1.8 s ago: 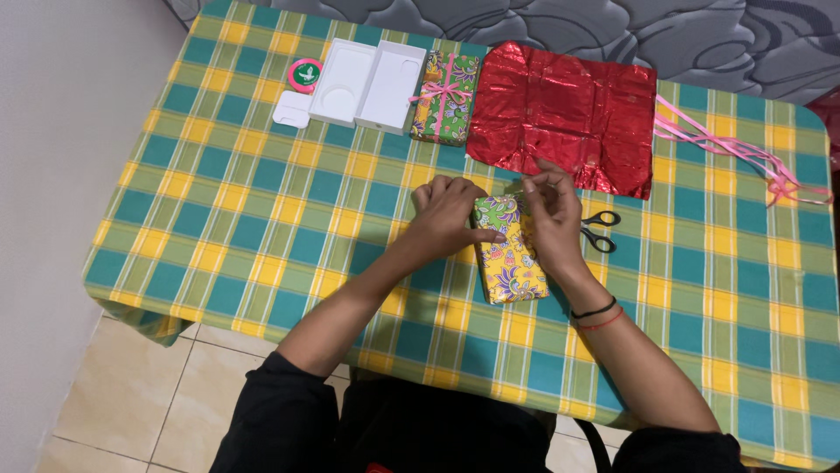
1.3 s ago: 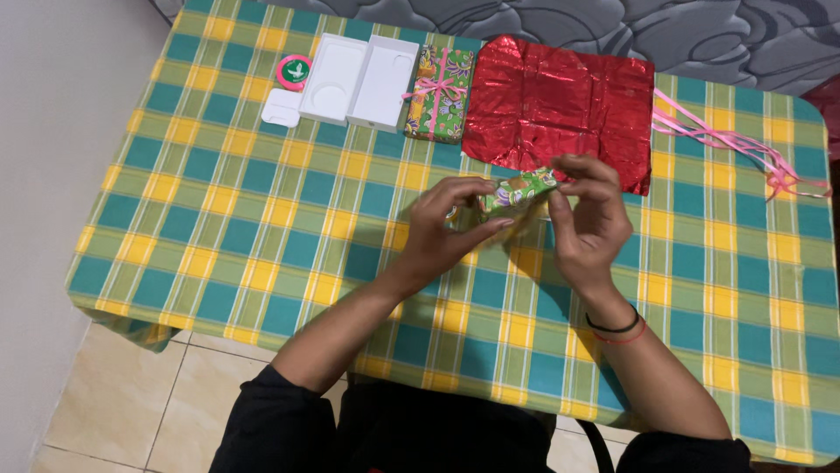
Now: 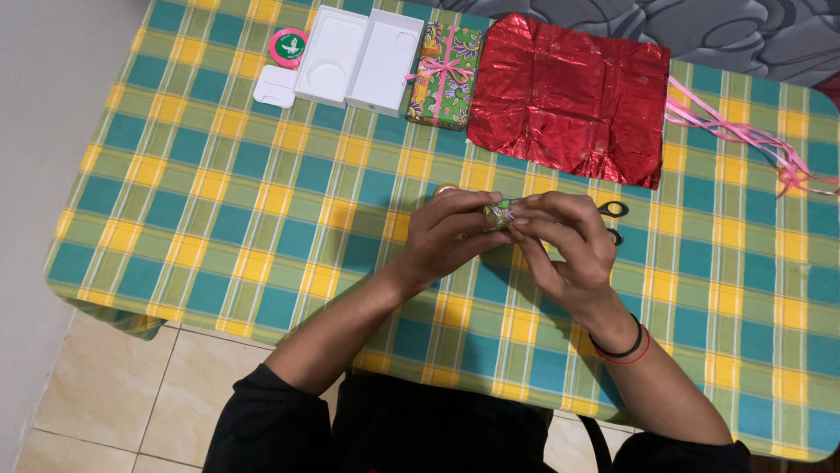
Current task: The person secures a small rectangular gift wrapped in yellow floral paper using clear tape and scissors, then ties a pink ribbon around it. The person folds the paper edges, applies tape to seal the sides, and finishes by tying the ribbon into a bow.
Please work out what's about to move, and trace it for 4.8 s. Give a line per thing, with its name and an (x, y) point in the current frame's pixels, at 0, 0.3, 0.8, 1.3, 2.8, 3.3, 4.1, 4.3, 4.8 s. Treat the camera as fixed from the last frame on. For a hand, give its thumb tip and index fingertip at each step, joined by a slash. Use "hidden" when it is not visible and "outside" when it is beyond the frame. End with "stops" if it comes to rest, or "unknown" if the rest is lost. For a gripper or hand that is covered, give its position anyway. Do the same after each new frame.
yellow floral wrapped gift: (507, 214) (502, 217) (496, 219) (495, 219) (518, 221) (531, 223) (528, 218) (528, 215) (524, 237)
left hand: (506, 241)/(490, 221) (506, 241)/(489, 225) (504, 243)/(489, 225) (503, 243)/(488, 226) (507, 235)/(501, 209) (506, 240)/(500, 214) (508, 249)/(496, 186) (517, 247)/(511, 185) (517, 254)/(515, 209)
right hand: (515, 225)/(523, 219) (509, 228)/(512, 217) (508, 235)/(508, 224) (513, 246)/(508, 230) (534, 241)/(529, 206) (565, 238)/(571, 222) (567, 229)/(574, 191) (577, 225)/(574, 185) (578, 237)/(566, 191)

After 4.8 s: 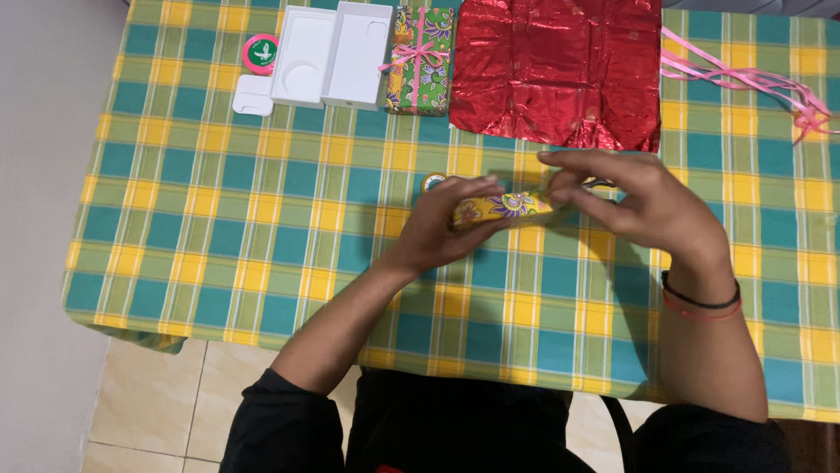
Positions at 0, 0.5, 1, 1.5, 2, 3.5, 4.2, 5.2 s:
yellow floral wrapped gift: (505, 209) (501, 206) (499, 187) (499, 198) (502, 195) (528, 188) (519, 190) (494, 206)
left hand: (503, 227)/(493, 182) (495, 228)/(471, 179) (485, 213)/(463, 182) (489, 227)/(465, 182) (489, 224)/(463, 166) (481, 209)/(473, 173) (481, 210)/(478, 174) (494, 239)/(465, 197)
right hand: (560, 203)/(542, 156) (525, 230)/(508, 188) (534, 217)/(535, 160) (527, 221)/(524, 174) (536, 215)/(529, 168) (578, 210)/(572, 172) (541, 230)/(529, 171) (527, 232)/(530, 195)

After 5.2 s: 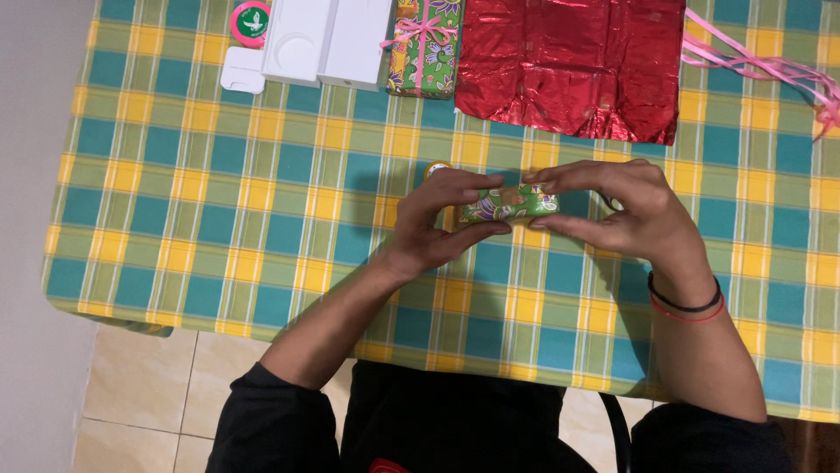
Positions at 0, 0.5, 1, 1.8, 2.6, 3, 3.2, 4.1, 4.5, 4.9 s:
yellow floral wrapped gift: (509, 204) (508, 202) (504, 206) (525, 213) (499, 217) stops
small yellowish tape roll: (438, 171) (438, 171) (438, 171) (438, 171) (468, 161) (477, 173) (482, 184) (480, 194) (481, 207) (484, 208)
left hand: (504, 234)/(477, 192) (503, 231)/(490, 196) (504, 232)/(487, 188) (450, 199)/(443, 151) (478, 186)/(465, 141) (488, 198)/(474, 153) (487, 205)/(478, 167) (491, 219)/(480, 174) (489, 223)/(481, 192) (480, 219)/(482, 193)
right hand: (541, 229)/(547, 190) (543, 220)/(553, 190) (537, 233)/(528, 205) (560, 168)/(556, 110) (519, 186)/(521, 140) (502, 218)/(490, 175) (496, 207)/(486, 186) (493, 212)/(487, 205) (495, 222)/(487, 215) (506, 226)/(490, 212)

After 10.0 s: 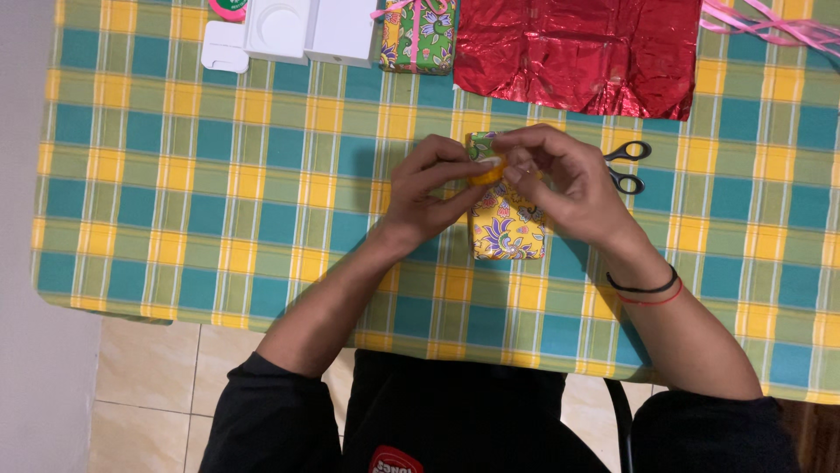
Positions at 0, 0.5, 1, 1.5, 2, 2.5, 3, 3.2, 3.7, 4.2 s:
small yellowish tape roll: (488, 171) (476, 167) (474, 170) (478, 177) (477, 176) (477, 179) (497, 182) stops
left hand: (482, 188)/(487, 162) (484, 185)/(480, 162) (484, 192)/(486, 167) (485, 196)/(487, 171) (482, 191)/(484, 151) (485, 194)/(489, 154) (509, 205)/(501, 142) (505, 220)/(502, 157) (504, 213)/(498, 153) (506, 204)/(506, 157)
right hand: (511, 174)/(499, 143) (500, 178)/(499, 160) (501, 184)/(501, 170) (495, 191)/(508, 182) (528, 165)/(515, 153) (506, 174)/(506, 139) (515, 162)/(516, 133) (516, 169)/(515, 139) (514, 165)/(517, 126) (598, 178)/(605, 142)

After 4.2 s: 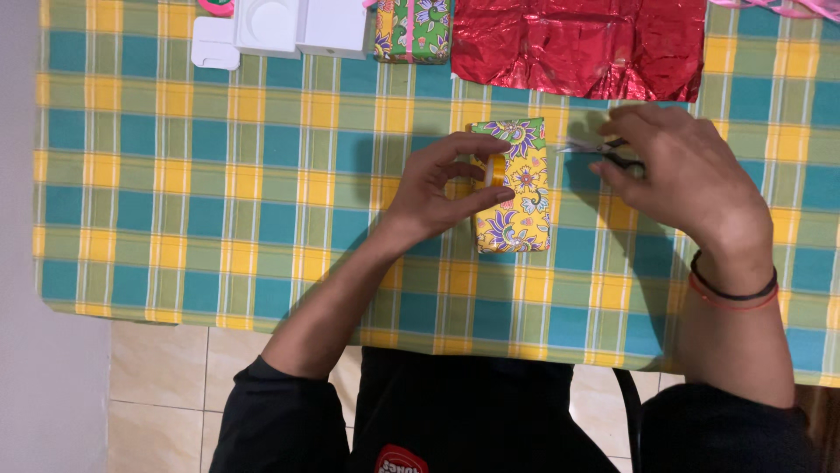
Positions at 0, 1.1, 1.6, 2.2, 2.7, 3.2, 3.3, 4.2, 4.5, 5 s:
small yellowish tape roll: (495, 172) (508, 182) (511, 198) (510, 206) (511, 208) (442, 134) (441, 134) (454, 149) stops
black-handled scissors: (605, 151) (616, 165) (583, 222) (576, 217) (577, 217) (615, 149) (617, 147) (655, 142) stops
left hand: (505, 196)/(504, 148) (514, 215)/(511, 148) (514, 231)/(524, 160) (515, 235)/(531, 167) (516, 240)/(539, 171) (474, 154)/(439, 57) (474, 154)/(439, 54) (496, 180)/(490, 102) (494, 185)/(492, 111) (501, 195)/(503, 110)
right hand: (600, 165)/(606, 127) (646, 194)/(662, 158) (615, 258)/(619, 250) (606, 249)/(613, 241) (604, 245)/(607, 240) (635, 181)/(658, 141) (634, 179)/(656, 138) (511, 135)/(504, 103) (504, 135)/(503, 119) (523, 122)/(518, 113)

